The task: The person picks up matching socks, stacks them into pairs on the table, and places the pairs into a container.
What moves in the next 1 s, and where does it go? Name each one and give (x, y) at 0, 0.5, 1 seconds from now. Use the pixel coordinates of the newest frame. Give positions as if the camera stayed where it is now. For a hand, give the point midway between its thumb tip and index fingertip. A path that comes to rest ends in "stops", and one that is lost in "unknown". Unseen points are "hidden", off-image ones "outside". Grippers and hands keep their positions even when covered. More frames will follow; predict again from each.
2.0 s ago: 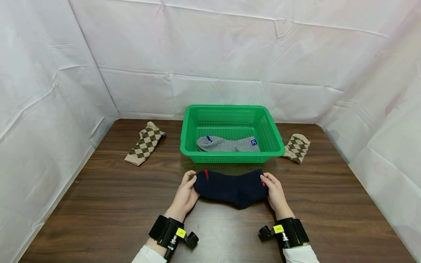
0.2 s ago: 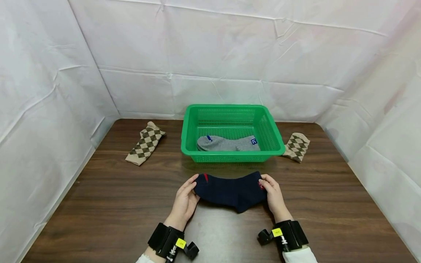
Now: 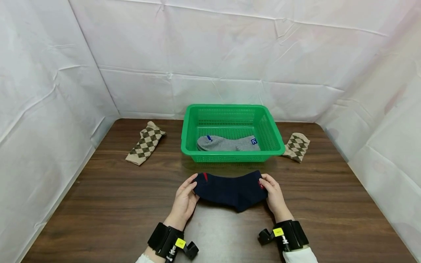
pair of navy socks: (230, 191) (230, 187) (235, 157)
left hand: (196, 178) (199, 176) (199, 152)
right hand: (258, 181) (254, 181) (266, 152)

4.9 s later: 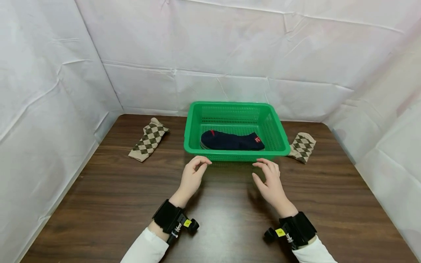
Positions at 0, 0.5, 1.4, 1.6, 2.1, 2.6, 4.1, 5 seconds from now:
beige argyle sock: (302, 148) (302, 148) (302, 148) (302, 148) (302, 148) (302, 148) (296, 161) (268, 177)
left hand: (209, 163) (199, 174) (199, 179) stops
right hand: (253, 171) (256, 182) (257, 185) (257, 185) (270, 176) (294, 150) (283, 170) (247, 184)

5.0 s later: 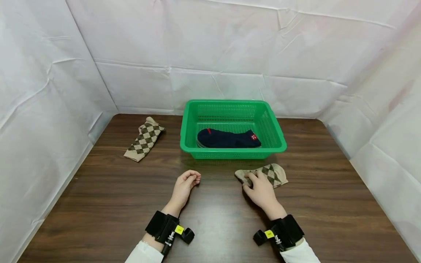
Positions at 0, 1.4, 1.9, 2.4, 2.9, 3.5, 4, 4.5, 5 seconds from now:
beige argyle sock: (264, 175) (237, 177) (233, 179) (232, 178) (227, 181) (224, 183) (219, 179) (225, 175) (229, 176)
left hand: (197, 177) (209, 180) (210, 181) (211, 181) (211, 184) (205, 182) (196, 177) (193, 172) (192, 173)
right hand: (244, 182) (247, 169) (244, 169) (220, 181) (217, 184) (239, 175) (242, 176) (261, 171) (268, 172)

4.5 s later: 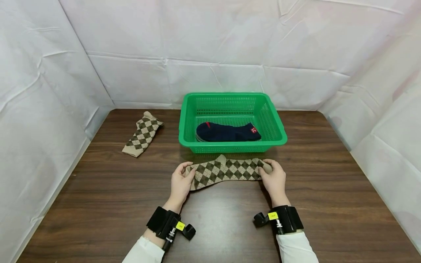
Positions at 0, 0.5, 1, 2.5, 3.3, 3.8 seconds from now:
beige argyle sock: (226, 170) (229, 171) (236, 171) (238, 167) stops
left hand: (192, 167) (192, 168) (192, 170) (199, 176) (196, 173) (195, 173)
right hand: (261, 165) (269, 166) (277, 166) (277, 170) (278, 169) (280, 164)

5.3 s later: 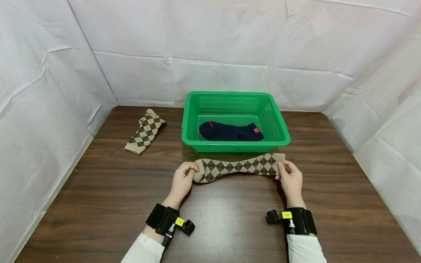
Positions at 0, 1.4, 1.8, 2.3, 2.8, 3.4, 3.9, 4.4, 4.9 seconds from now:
left hand: (195, 170) (193, 165) (194, 166) (191, 167) (190, 168) (207, 177) (206, 175) (204, 172) (202, 170)
right hand: (279, 163) (281, 162) (273, 163) (275, 166) (276, 168) (268, 169) stops

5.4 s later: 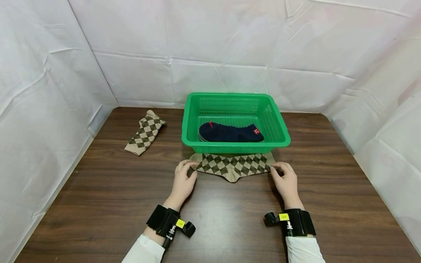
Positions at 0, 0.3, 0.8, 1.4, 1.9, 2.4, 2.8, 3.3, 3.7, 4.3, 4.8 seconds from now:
beige argyle sock: (145, 133) (145, 133) (145, 133) (146, 132) (149, 139) (156, 149) (159, 164) (161, 169) (166, 175) (176, 182) (199, 200)
left hand: (195, 168) (183, 162) (157, 142) (149, 145) (154, 153) (165, 166) (174, 176) (177, 181) (159, 167) (169, 180) (190, 201)

